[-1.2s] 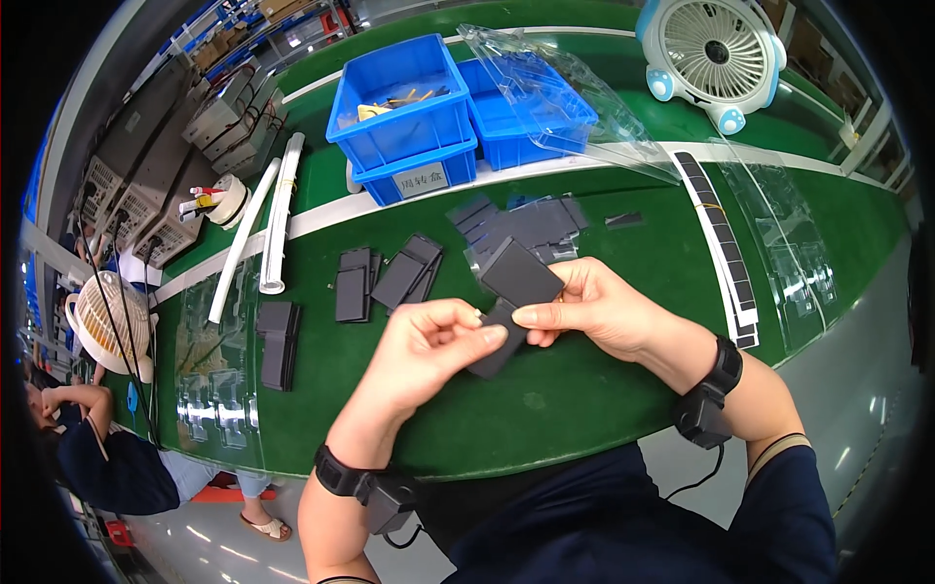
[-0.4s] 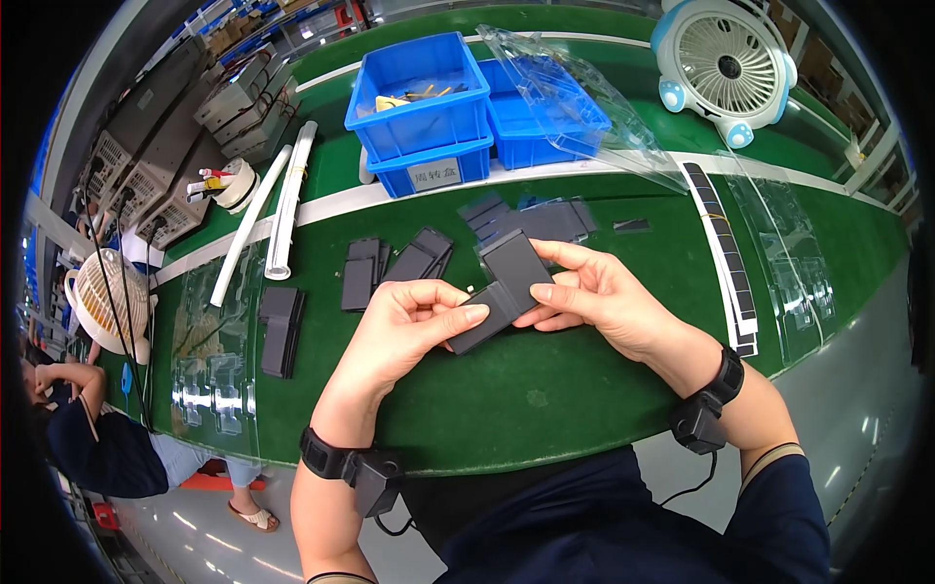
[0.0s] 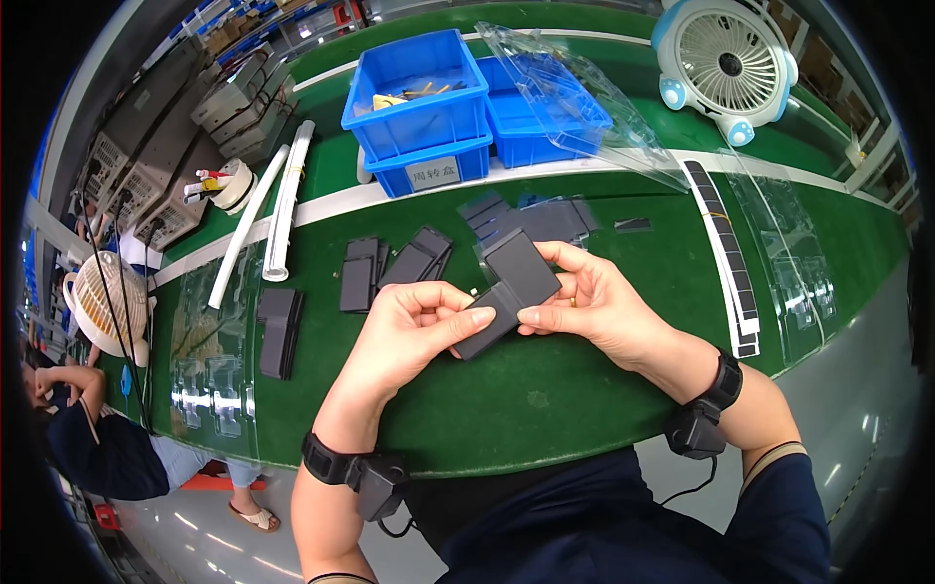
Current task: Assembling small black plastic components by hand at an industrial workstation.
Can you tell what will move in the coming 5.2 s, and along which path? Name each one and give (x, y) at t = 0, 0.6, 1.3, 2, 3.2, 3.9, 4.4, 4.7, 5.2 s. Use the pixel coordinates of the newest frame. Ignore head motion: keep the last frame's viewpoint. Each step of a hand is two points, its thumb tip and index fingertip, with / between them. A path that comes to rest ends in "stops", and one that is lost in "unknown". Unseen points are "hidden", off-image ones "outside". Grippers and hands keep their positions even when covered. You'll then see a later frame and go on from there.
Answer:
black L-shaped plastic component: (510, 291) (516, 284) (515, 281) (504, 324) (503, 322) (496, 308) (525, 221) (470, 255) (508, 294)
left hand: (487, 315)/(482, 315) (508, 340)/(512, 333) (507, 336)/(505, 328) (483, 306)/(481, 296) (477, 300)/(476, 293) (467, 283)/(465, 275) (464, 269)/(482, 271) (481, 278)/(496, 259) (497, 311)/(506, 318)
right hand: (524, 317)/(509, 254) (554, 252)/(536, 249) (529, 293)/(511, 231) (522, 323)/(508, 306) (522, 324)/(507, 294) (536, 309)/(520, 300) (560, 241)/(554, 231) (504, 329)/(490, 301) (539, 283)/(526, 286)

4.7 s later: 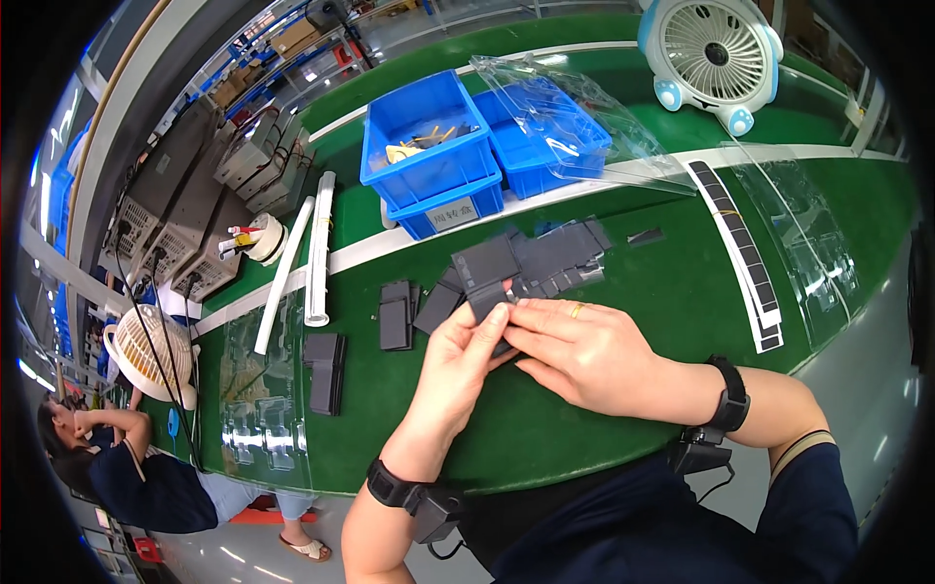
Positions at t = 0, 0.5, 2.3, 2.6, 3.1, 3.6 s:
black L-shaped plastic component: (488, 288) (527, 320) (543, 304) (524, 332) (525, 339) (551, 304)
left hand: (500, 308)/(514, 288) (518, 337)/(528, 342) (493, 318)/(493, 304) (476, 299)/(473, 284) (481, 297)/(480, 281) (508, 328)/(507, 304)
right hand: (526, 353)/(510, 329) (553, 307)/(543, 310) (565, 287)/(547, 268) (549, 355)/(521, 314) (550, 368)/(520, 330) (566, 271)/(554, 261)

